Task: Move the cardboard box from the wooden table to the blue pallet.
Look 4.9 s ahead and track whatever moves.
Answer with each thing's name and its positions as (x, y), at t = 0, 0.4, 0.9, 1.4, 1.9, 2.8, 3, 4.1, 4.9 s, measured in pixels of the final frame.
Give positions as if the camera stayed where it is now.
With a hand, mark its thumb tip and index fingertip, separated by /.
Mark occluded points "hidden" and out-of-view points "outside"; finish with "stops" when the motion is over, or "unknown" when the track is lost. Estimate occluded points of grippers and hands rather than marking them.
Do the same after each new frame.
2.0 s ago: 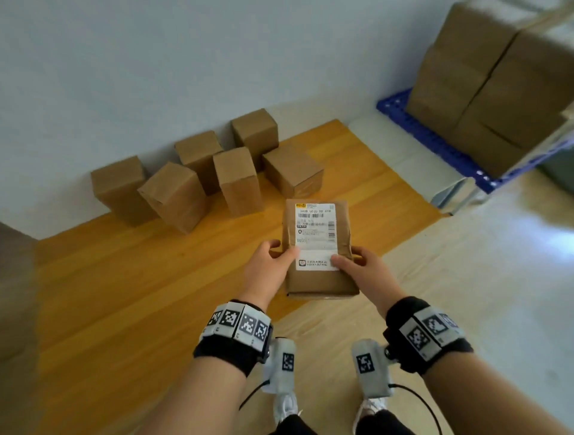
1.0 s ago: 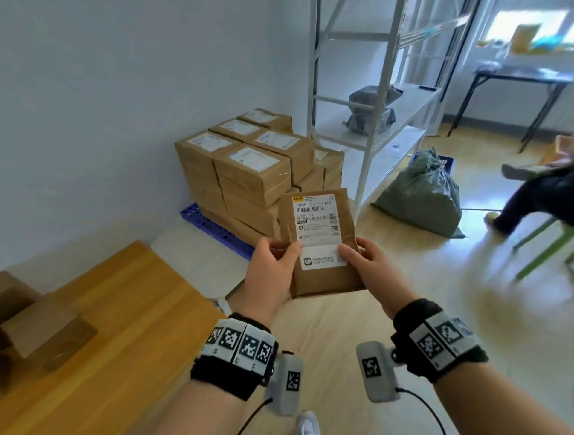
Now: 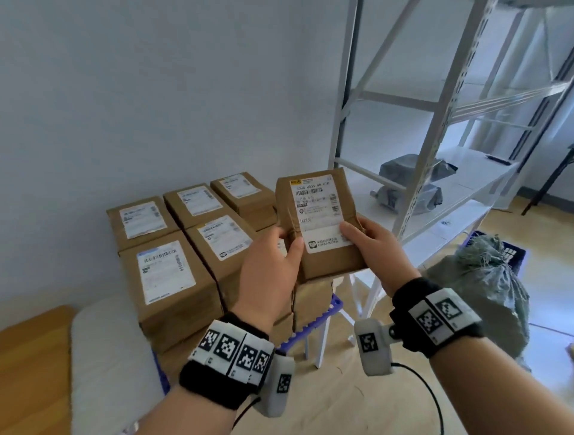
cardboard box with yellow-marked label: (319, 224) (291, 216) (280, 231) (280, 232) (279, 233) (283, 232) (275, 226) stops
left hand: (302, 234)/(293, 230) (284, 225)/(269, 225) (266, 228)/(250, 214) (193, 258)/(154, 264) (222, 258)/(167, 260) (200, 256)/(161, 250) (159, 258)/(112, 258) outside outside
right hand: (342, 222)/(341, 218) (309, 210)/(310, 208) (296, 215)/(298, 215) (289, 223)/(294, 211) (288, 226)/(292, 212) (287, 215)/(286, 199) (263, 213)/(261, 197) outside outside

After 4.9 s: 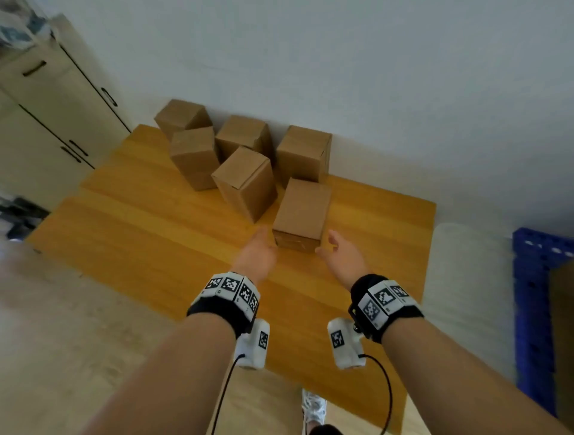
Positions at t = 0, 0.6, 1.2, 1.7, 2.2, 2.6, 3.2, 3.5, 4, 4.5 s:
cardboard box with orange-marked label: (301, 214) (311, 222) (307, 270) (304, 282) (360, 273) (496, 270) hidden hidden outside outside
left hand: (271, 247)/(265, 223) (279, 238)/(285, 207) (283, 249)/(281, 238) (285, 285)/(285, 273) (338, 269)/(343, 249) (475, 263)/(456, 223) unknown
right hand: (316, 246)/(329, 228) (320, 244)/(331, 228) (321, 258)/(334, 243) (319, 288)/(332, 278) (371, 293)/(396, 274) (543, 315)/(569, 281) unknown

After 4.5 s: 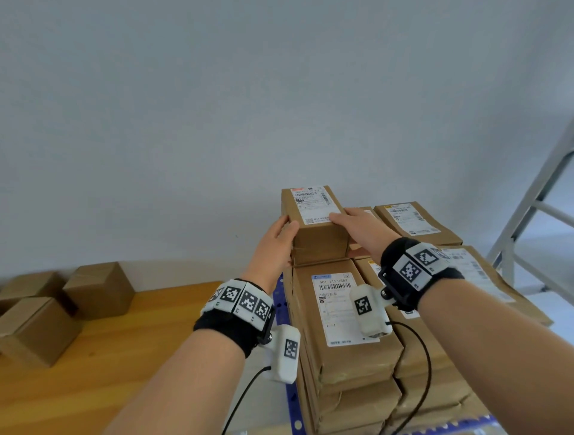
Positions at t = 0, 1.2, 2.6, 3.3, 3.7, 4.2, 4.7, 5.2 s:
cardboard box with white shipping label: (38, 330) (38, 330) (37, 330) (48, 377) (47, 376) (59, 369) (95, 333) (331, 277)
left hand: (297, 220)/(301, 213) (129, 229)/(129, 215) outside outside (4, 392)/(11, 385) outside/(6, 386) (30, 375)/(38, 342) (288, 302)/(282, 292)
right hand: (329, 213)/(329, 214) (174, 201)/(189, 182) (21, 315)/(49, 294) (55, 351)/(71, 361) (36, 378)/(60, 371) (40, 396)/(81, 372) (86, 370)/(126, 334) (365, 312)/(377, 274)

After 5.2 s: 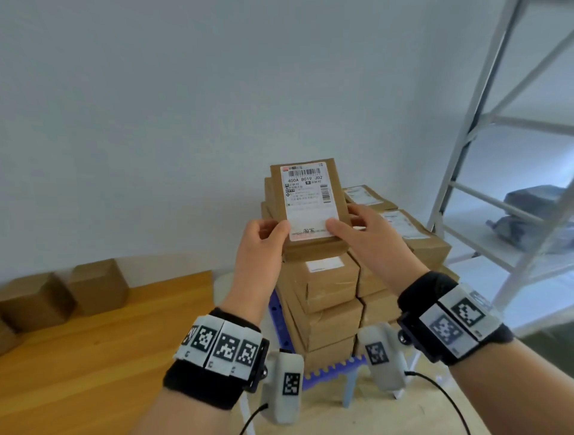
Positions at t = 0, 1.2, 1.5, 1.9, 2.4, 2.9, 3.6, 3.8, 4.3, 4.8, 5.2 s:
cardboard box with white shipping label: (309, 206) (333, 185) (331, 192) (328, 194) (329, 193) (321, 183) stops
cardboard box with blue-marked label: (99, 285) (99, 285) (99, 285) (99, 285) (99, 285) (99, 285) (99, 285) (99, 285) (99, 285) (98, 284) (99, 298)
left hand: (287, 218)/(281, 219) (325, 180)/(320, 192) (317, 179)/(310, 175) (312, 189)/(295, 183) (311, 188)/(290, 177) (250, 202)/(227, 189) outside (4, 334)/outside (32, 296)/(28, 292) (63, 279)/(62, 275) (63, 286)/(64, 291)
right hand: (329, 217)/(335, 204) (343, 177)/(345, 182) (340, 181)/(342, 190) (336, 183)/(340, 186) (341, 171)/(344, 168) (275, 170)/(272, 161) (66, 313)/(84, 296) (76, 298)/(91, 285) (82, 284)/(101, 275) (93, 277)/(103, 272) (99, 273)/(107, 287)

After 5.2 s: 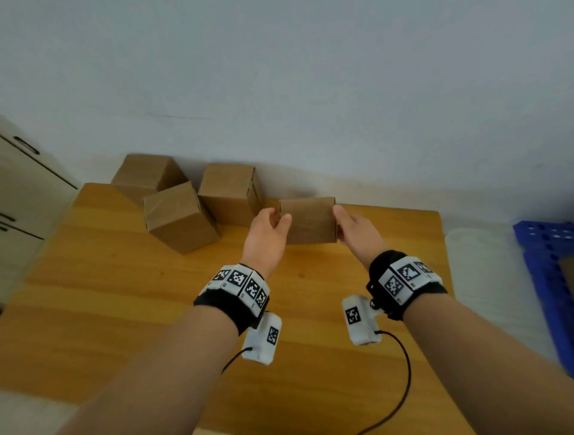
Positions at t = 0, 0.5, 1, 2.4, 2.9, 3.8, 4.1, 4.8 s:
cardboard box with blue-marked label: (308, 221) (321, 292) (334, 295) hidden hidden hidden outside outside
left hand: (288, 212)/(279, 209) (309, 302)/(296, 301) (329, 321)/(312, 305) unknown
right hand: (335, 204)/(330, 217) (349, 286)/(344, 313) (354, 323)/(356, 314) unknown

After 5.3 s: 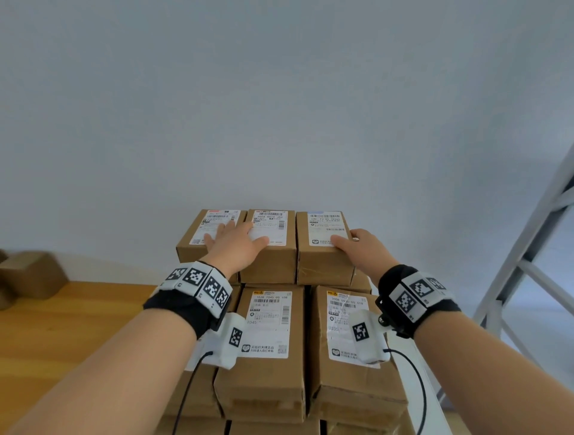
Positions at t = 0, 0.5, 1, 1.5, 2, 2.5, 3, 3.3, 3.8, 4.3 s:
left hand: (266, 236)/(251, 222) (223, 217)/(213, 199) outside outside outside outside outside outside outside outside
right hand: (333, 235)/(344, 233) (296, 196)/(312, 179) (27, 246)/(62, 226) outside outside outside outside outside outside outside

